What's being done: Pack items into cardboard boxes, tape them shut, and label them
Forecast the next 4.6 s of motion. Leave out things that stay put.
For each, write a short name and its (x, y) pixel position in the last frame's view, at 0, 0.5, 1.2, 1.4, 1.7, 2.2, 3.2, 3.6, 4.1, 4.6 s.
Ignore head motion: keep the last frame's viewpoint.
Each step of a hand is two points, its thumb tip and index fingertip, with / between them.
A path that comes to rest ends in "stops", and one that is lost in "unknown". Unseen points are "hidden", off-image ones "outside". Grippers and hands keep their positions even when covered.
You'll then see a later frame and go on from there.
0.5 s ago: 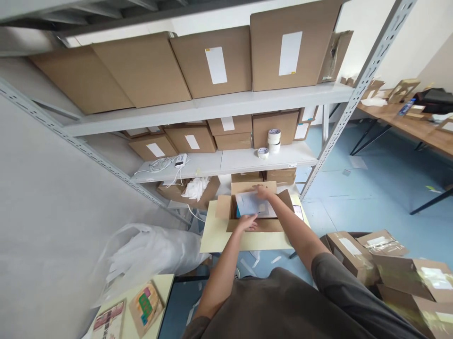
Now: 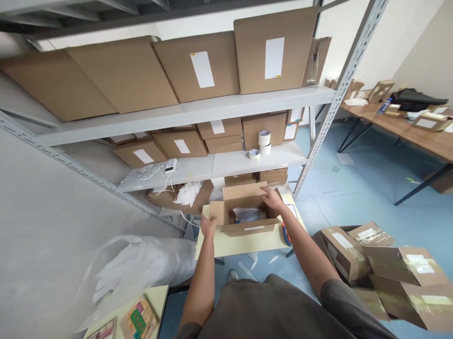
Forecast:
brown cardboard box: (248, 214) (252, 217) (234, 217) (235, 218) (233, 219) (234, 220) (251, 217) stops
orange and blue tape dispenser: (286, 234) (286, 234) (286, 234) (286, 234) (286, 234) (286, 234) (289, 228) (290, 230) (276, 210) (254, 212)
right hand: (263, 197)/(259, 188) (278, 212)/(279, 203) (254, 219)/(256, 213) (254, 219)/(257, 208) (255, 218)/(260, 207) (254, 219)/(265, 210) (293, 230)/(293, 231) (284, 235)/(287, 234) (276, 218)/(278, 211) (253, 218)/(254, 218)

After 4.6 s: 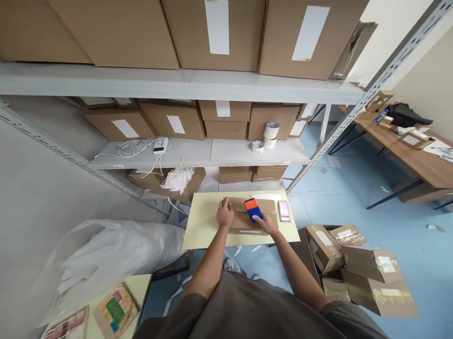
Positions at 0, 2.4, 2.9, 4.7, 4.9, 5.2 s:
brown cardboard box: (248, 216) (246, 217) (246, 218) (206, 222) (209, 221) (238, 220)
orange and blue tape dispenser: (253, 210) (248, 210) (248, 212) (202, 207) (204, 208) (233, 208)
left hand: (230, 204)/(228, 198) (219, 212)/(214, 211) (227, 209)/(225, 211) (188, 202)/(193, 203) (192, 202)/(196, 202) (220, 203)/(224, 202)
right hand: (253, 216)/(252, 215) (248, 210)/(255, 209) (250, 210)/(256, 210) (194, 206)/(206, 207) (195, 207)/(207, 207) (227, 205)/(237, 205)

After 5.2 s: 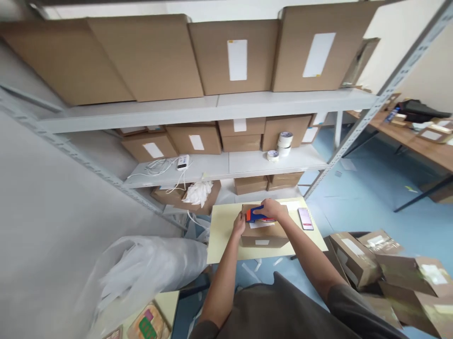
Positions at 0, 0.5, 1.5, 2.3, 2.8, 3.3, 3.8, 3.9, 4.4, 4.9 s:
brown cardboard box: (263, 228) (282, 222) hidden (271, 226) (262, 223) (241, 221) (237, 225) (242, 224) (264, 219) (262, 219)
orange and blue tape dispenser: (258, 216) (327, 219) (237, 215) (302, 221) (309, 226) (251, 207) (239, 207) (243, 208) (302, 212) hidden
left hand: (244, 212)/(247, 211) (261, 210)/(261, 209) unknown
right hand: (254, 213)/(262, 213) (328, 213)/(341, 219) (235, 215)/(242, 217) (304, 222)/(312, 224) (310, 224)/(320, 229) (248, 206)/(257, 209) (233, 206)/(241, 206) (240, 206)/(248, 206) (301, 209)/(311, 211) (289, 221)/(292, 220)

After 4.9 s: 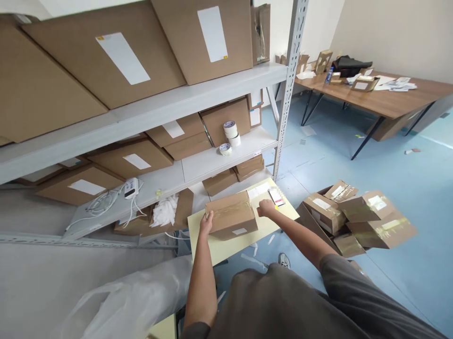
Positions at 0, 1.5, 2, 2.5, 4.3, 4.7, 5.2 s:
brown cardboard box: (231, 216) (218, 216) (223, 219) (221, 211) stops
white adhesive label: (263, 187) (263, 187) (263, 187) (263, 187) hidden (267, 181) (251, 192)
left hand: (211, 211)/(211, 210) (206, 232)/(199, 222) (213, 241)/(209, 236) (214, 226)/(205, 219) (254, 187)/(252, 189) (255, 183)/(253, 185) (252, 194)/(252, 195)
right hand: (256, 208)/(259, 206) (240, 215)/(238, 215) (241, 228)/(242, 232) (249, 204)/(253, 201) unknown

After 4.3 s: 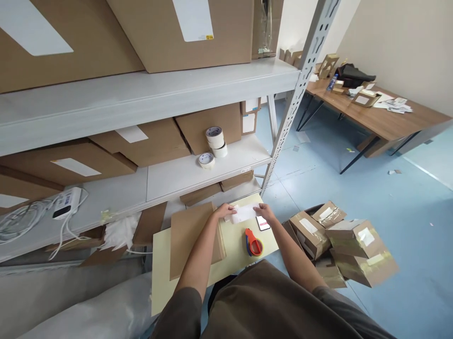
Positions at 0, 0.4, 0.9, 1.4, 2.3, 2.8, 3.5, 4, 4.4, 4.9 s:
white adhesive label: hidden (255, 206) (235, 222) (197, 229) (216, 246) (215, 241) (129, 282) (63, 313) (59, 313) (142, 261)
white label backing paper: hidden hidden hidden hidden hidden hidden (192, 241) (125, 245) (123, 233) hidden
left hand: (239, 213)/(236, 214) (241, 209)/(237, 209) (234, 229)/(234, 227) (206, 234)/(207, 230) (216, 237)/(212, 229) (205, 244)/(216, 239) unknown

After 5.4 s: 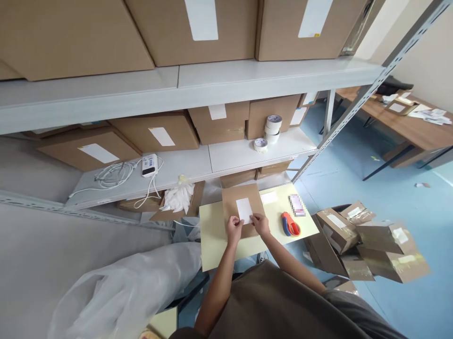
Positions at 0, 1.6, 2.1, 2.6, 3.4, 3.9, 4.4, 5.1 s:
brown cardboard box: (243, 210) (236, 213) (215, 211) (224, 210) (333, 228) (407, 311) (363, 286) (363, 286)
white adhesive label: (244, 210) (239, 219) hidden hidden hidden hidden hidden hidden
left hand: (243, 220)/(238, 221) (228, 228)/(226, 219) (204, 234)/(200, 222) (212, 237)/(208, 222) (362, 266)/(351, 239) outside (448, 316)/(425, 285) (394, 267)/(384, 248)
right hand: (249, 216)/(249, 217) (250, 228)/(253, 222) (220, 242)/(224, 227) (234, 232)/(235, 224) (392, 292)/(391, 284) outside outside (442, 294)/(436, 280)

